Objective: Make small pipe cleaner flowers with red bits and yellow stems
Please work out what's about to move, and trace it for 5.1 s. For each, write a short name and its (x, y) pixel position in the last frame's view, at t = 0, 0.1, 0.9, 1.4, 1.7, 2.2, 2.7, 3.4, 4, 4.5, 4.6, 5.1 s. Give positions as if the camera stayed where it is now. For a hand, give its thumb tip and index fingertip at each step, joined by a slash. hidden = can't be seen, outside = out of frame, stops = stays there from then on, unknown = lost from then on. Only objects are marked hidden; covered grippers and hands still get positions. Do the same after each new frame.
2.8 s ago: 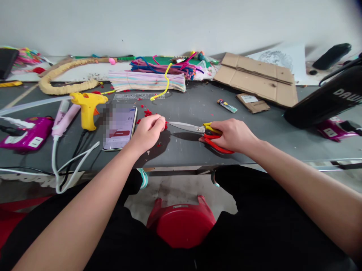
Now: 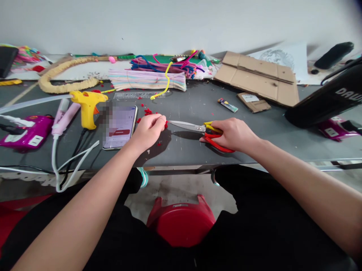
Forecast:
scissors with red and yellow handles: (205, 129) (205, 130) (205, 130) (205, 131) (205, 130) (205, 131) (205, 131) (205, 131) (211, 125) (212, 117) (211, 113) (205, 110)
short red pipe cleaner: (167, 123) (167, 123) (166, 124) (167, 124) (167, 124) (167, 124) (166, 124) (166, 124) (155, 115) hidden hidden hidden
left hand: (166, 118)/(159, 129) (166, 118)/(159, 129) (165, 119)/(157, 129) (165, 120)/(156, 129) (165, 121)/(156, 129) (165, 121)/(156, 129) (165, 120)/(155, 129) (165, 120)/(156, 129) (154, 114)/(152, 121) (151, 114)/(149, 120) (143, 108)/(142, 117) (138, 115)/(134, 123)
right hand: (203, 137)/(219, 137) (203, 138)/(218, 137) (204, 139)/(218, 137) (203, 140)/(217, 137) (204, 139)/(217, 137) (204, 139)/(218, 137) (204, 139)/(218, 137) (203, 140)/(215, 136) (211, 135)/(227, 134) (209, 125)/(222, 126) (208, 121)/(220, 123) (209, 122)/(215, 118)

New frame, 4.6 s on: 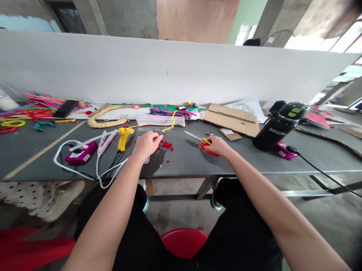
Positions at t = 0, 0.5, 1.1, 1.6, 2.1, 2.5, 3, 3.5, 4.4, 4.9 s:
bunch of blue, pink and purple pipe cleaners: (171, 112) (171, 112) (171, 112) (169, 111) (173, 110) (175, 110) (175, 108) (174, 109) (176, 106) (168, 110)
left hand: (162, 137)/(159, 142) (159, 141)/(155, 146) (168, 136)/(170, 133) (171, 114)/(172, 113) (179, 109)/(177, 113) (177, 109)/(174, 109) (174, 110)/(171, 106) (177, 106)/(174, 107) (183, 122)/(183, 110) (178, 113)/(180, 110)
right hand: (200, 145)/(209, 147) (202, 146)/(205, 143) (194, 128)/(193, 124) (182, 114)/(180, 112) (180, 105)/(180, 109) (181, 104)/(182, 109) (183, 105)/(182, 105) (180, 108)/(177, 104) (179, 108)/(178, 103) (192, 106)/(193, 106)

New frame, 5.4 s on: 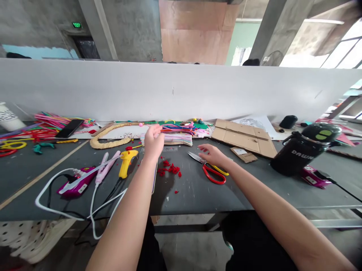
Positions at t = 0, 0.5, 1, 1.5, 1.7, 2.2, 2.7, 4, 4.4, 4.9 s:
bundle of pastel, green and yellow pipe cleaners: (168, 139) (168, 139) (168, 139) (168, 139) (168, 139) (168, 139) (165, 129) (167, 134) (167, 135) (171, 133)
left hand: (163, 135)/(161, 126) (162, 165)/(168, 161) (159, 167)/(163, 163) (178, 169)/(181, 164) (179, 168)/(182, 163) (177, 144)/(181, 137) (170, 131)/(172, 123) (176, 140)/(178, 128) (176, 140)/(177, 130) (179, 138)/(179, 129)
right hand: (200, 153)/(198, 149) (201, 162)/(197, 156) (181, 176)/(181, 173) (183, 171)/(184, 175) (191, 161)/(191, 164) (206, 147)/(203, 146) (205, 150)/(203, 152) (194, 133)/(195, 133) (193, 133)/(194, 134) (197, 127)/(197, 131)

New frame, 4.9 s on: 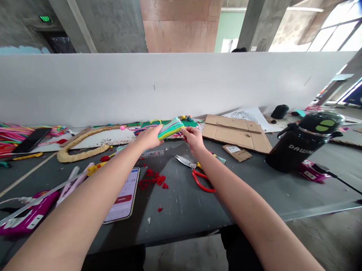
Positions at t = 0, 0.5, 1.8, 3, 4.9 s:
bundle of pastel, green and yellow pipe cleaners: (154, 136) (143, 138) (154, 148) stops
straight yellow pipe cleaner: (171, 133) (196, 128) (207, 208) (213, 249) (170, 171)
yellow hot glue gun: (93, 169) (93, 169) (93, 169) (98, 185) (82, 195)
left hand: (164, 141)/(163, 131) (152, 141)/(156, 131) (76, 195)/(78, 185) (104, 193)/(91, 191) (82, 195)/(69, 195)
right hand: (181, 128)/(183, 132) (224, 124)/(224, 126) (234, 153)/(235, 156) (239, 177)/(242, 184) (215, 175)/(221, 174)

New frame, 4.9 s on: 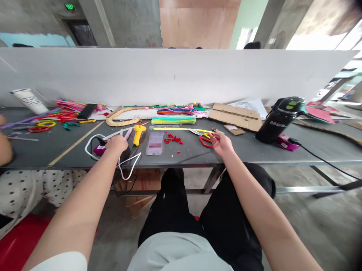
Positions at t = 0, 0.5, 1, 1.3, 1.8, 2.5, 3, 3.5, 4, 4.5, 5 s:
straight yellow pipe cleaner: (186, 129) (185, 134) (197, 158) (198, 168) (204, 174) (211, 167) (213, 167) (213, 169) (203, 148) (210, 142) (206, 146)
pink hair straightener: (123, 139) (54, 137) (170, 130) (182, 139) (193, 134) (178, 140) (185, 143) (186, 145) (182, 143) (155, 138) (187, 145)
left hand: (130, 142)/(124, 140) (78, 152)/(82, 149) (164, 145)/(170, 146) (176, 151)/(180, 152) (187, 145)/(188, 150) (175, 141)/(181, 146) (185, 150)/(185, 153) (186, 152)/(184, 154) (180, 150)/(180, 151) (161, 146)/(161, 147) (185, 150)/(186, 152)
right hand: (214, 133)/(218, 132) (216, 131)/(219, 130) (187, 142)/(182, 141) (182, 146)/(179, 149) (190, 142)/(188, 146) (199, 138)/(199, 135) (195, 143)/(196, 144) (195, 145)/(196, 144) (195, 145)/(196, 148) (205, 138)/(204, 142) (199, 143)/(199, 147)

